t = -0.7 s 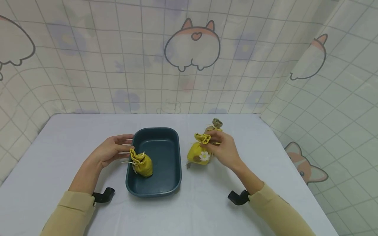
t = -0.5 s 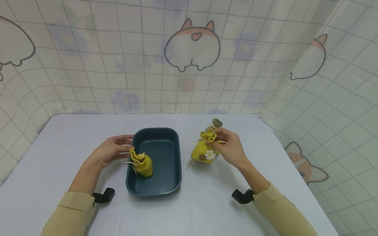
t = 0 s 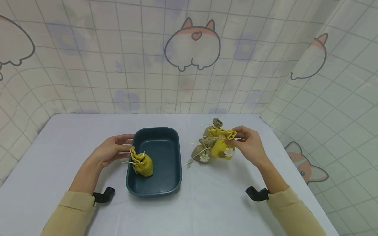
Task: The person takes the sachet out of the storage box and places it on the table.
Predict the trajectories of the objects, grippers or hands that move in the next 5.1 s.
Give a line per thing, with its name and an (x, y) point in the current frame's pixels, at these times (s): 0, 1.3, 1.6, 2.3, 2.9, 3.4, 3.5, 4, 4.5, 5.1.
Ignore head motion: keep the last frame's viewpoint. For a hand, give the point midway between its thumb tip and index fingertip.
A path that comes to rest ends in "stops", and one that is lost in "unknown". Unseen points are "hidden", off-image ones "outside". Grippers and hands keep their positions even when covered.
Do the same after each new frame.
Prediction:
right hand: (225, 137) (222, 138) (218, 135) (187, 142) (159, 154) (146, 159) (144, 159) (141, 160) (140, 158) (144, 154)

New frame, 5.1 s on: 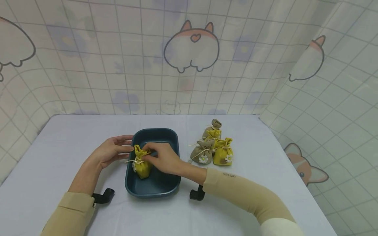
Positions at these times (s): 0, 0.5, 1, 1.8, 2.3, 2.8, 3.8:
yellow drawstring sachet with daisy: (142, 165) (148, 161) (156, 155) (176, 150) (192, 148) (204, 147) (216, 158)
right hand: (143, 155) (150, 150) (159, 145) (181, 141) (197, 139) (209, 138) (220, 148)

